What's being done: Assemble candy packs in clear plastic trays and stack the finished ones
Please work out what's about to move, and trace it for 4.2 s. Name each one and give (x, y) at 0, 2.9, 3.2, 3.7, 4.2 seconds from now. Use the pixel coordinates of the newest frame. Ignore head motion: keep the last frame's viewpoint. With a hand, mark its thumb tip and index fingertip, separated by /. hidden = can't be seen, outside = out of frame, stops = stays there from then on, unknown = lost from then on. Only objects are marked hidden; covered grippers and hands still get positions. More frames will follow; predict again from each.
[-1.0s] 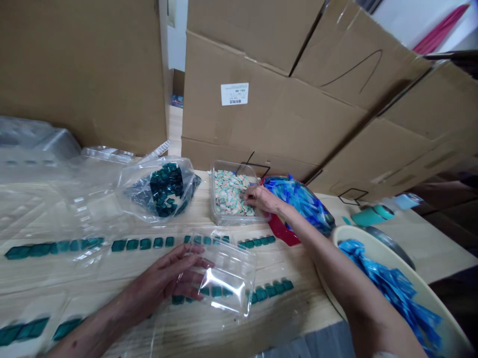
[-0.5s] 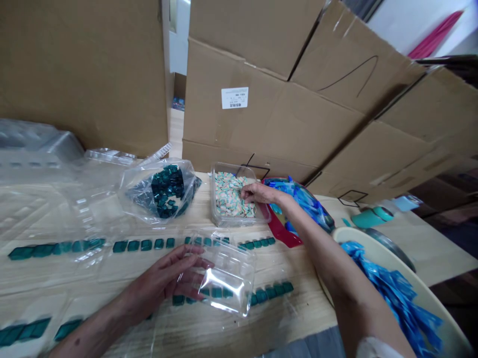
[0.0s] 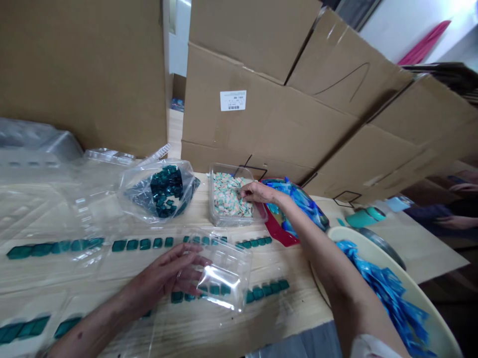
clear plastic tray: (223, 273) (203, 263) (205, 263) (207, 264) (203, 264)
left hand: (195, 254)/(202, 250) (188, 246)/(196, 244) stops

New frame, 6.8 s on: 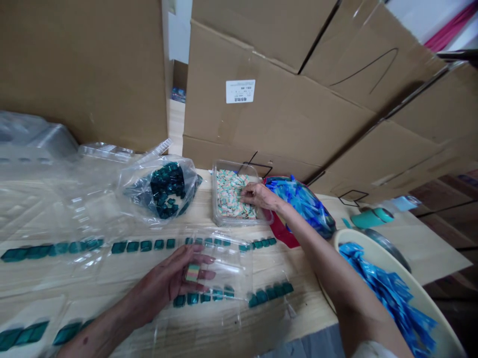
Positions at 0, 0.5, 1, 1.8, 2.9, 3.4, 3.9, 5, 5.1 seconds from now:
clear plastic tray: (215, 268) (213, 268) (213, 270) (204, 264) (211, 279) (214, 273) (213, 277) stops
blue jam tube: hidden hidden hidden hidden hidden (304, 223) (229, 257) (226, 252) (223, 252)
pastel striped candy: (193, 271) (193, 272) (191, 273) (189, 268) (190, 275) (193, 273) (192, 282) stops
left hand: (192, 251)/(204, 249) (191, 252)/(203, 250) (192, 252)/(203, 250) (188, 248)/(199, 248) (194, 258)/(203, 251) (197, 260)/(206, 254) (196, 262)/(208, 256) (200, 265)/(209, 256) (200, 264)/(209, 257)

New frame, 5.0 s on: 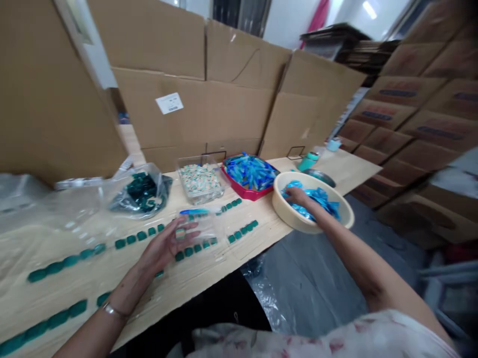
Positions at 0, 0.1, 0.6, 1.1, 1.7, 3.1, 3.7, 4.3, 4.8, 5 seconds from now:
clear plastic tray: (196, 227) (195, 227) (197, 229) (197, 225) outside outside outside outside outside outside
clear tray of green candies: (41, 328) (41, 328) (41, 328) (41, 328) (41, 328) outside outside outside outside outside
blue jam tube: (196, 212) (193, 212) (187, 214) (182, 214) outside outside outside hidden hidden hidden
shiny blue sachet: hidden (291, 191) (204, 232) (201, 231) outside outside outside outside outside outside
pastel striped candy: (180, 233) (179, 234) (178, 237) (170, 239) hidden outside outside hidden hidden hidden
left hand: (179, 223)/(186, 219) (178, 223)/(185, 220) (176, 223)/(184, 218) (167, 226)/(175, 220) unknown
right hand: (281, 194)/(283, 192) (286, 188)/(287, 188) (205, 220)/(204, 219) (211, 209)/(205, 204) (92, 311)/(82, 307) outside outside outside outside (54, 299)/(56, 306)

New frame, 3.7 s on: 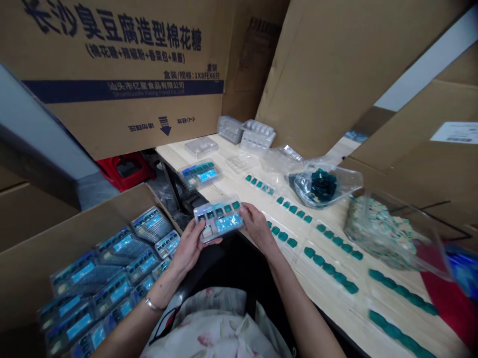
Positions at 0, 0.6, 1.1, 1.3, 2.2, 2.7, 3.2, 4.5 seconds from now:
clear plastic tray: (220, 220) (201, 174) (201, 170) (201, 170) (201, 170) (201, 170) hidden hidden
clear tray of green candies: (220, 212) (200, 168) (203, 164) (203, 164) (203, 164) (203, 164) hidden hidden
blue jam tube: (211, 207) (192, 166) (193, 166) (193, 166) (193, 166) hidden hidden hidden
shiny blue sachet: (229, 223) (206, 175) (212, 173) (212, 173) (212, 173) (212, 173) hidden hidden
clear plastic tray: (240, 161) (240, 161) (240, 161) (240, 161) (303, 207) (319, 235) (318, 250) (314, 265)
left hand: (205, 221)/(208, 216) (187, 168)/(176, 162) (207, 170)/(199, 155) (251, 171)/(251, 169) (318, 191)/(316, 195) (348, 223)/(345, 222) (341, 229)/(342, 226) (343, 229)/(332, 229)
right hand: (242, 208)/(240, 205) (216, 161)/(215, 165) (241, 175)/(239, 174) (276, 197)/(270, 199) (366, 216)/(363, 196) (449, 258)/(432, 253) unknown

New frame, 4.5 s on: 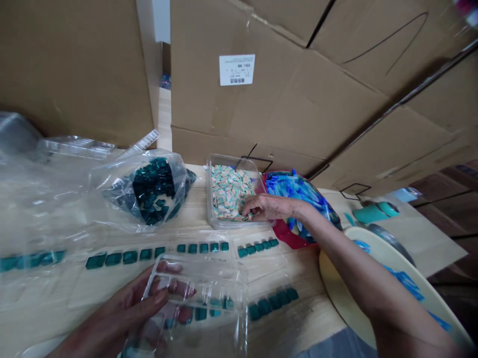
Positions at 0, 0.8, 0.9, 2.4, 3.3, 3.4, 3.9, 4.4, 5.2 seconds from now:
clear plastic tray: (193, 306) (193, 308) (193, 306) (191, 301) stops
left hand: (171, 287)/(180, 261) (171, 288)/(183, 267) (171, 288)/(183, 270) (169, 302)/(181, 278) (168, 297)/(179, 275) (168, 296)/(179, 274) (167, 298)/(178, 276) (166, 300)/(179, 278) (164, 302)/(178, 278)
right hand: (254, 218)/(245, 220) (234, 213)/(226, 209) (233, 208)/(225, 201) (230, 206)/(234, 204) (234, 201)/(239, 198) (231, 202)/(236, 200) (229, 207)/(233, 205) (226, 197)/(230, 193) unknown

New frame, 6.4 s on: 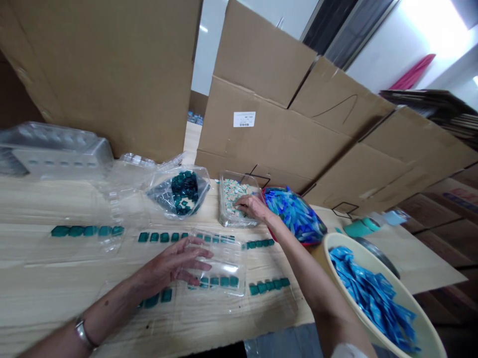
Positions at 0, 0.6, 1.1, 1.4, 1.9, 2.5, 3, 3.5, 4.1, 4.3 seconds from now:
clear plastic tray: (212, 263) (212, 262) (211, 261) (200, 257) (195, 263) (210, 259) (211, 256) (208, 257) (210, 260) (211, 261)
pastel striped candy: hidden (239, 206) (239, 206) (198, 251) (188, 264) (191, 266) (191, 263) stops
left hand: (201, 249)/(203, 245) (200, 250)/(203, 245) (194, 239)/(201, 239) (191, 238)/(204, 240) (190, 241)/(201, 240) (192, 239)/(203, 241) (192, 238)/(202, 240) (190, 236)/(201, 239) (195, 242)/(203, 239) (197, 243)/(204, 239)
right hand: (238, 207)/(233, 208) (240, 207)/(237, 206) (240, 205)/(240, 202) (204, 254)/(204, 247) (195, 261)/(190, 266) (238, 204)/(235, 206) (241, 205)/(239, 205) (217, 233)/(222, 229) (236, 209)/(234, 207) (255, 202)/(249, 190)

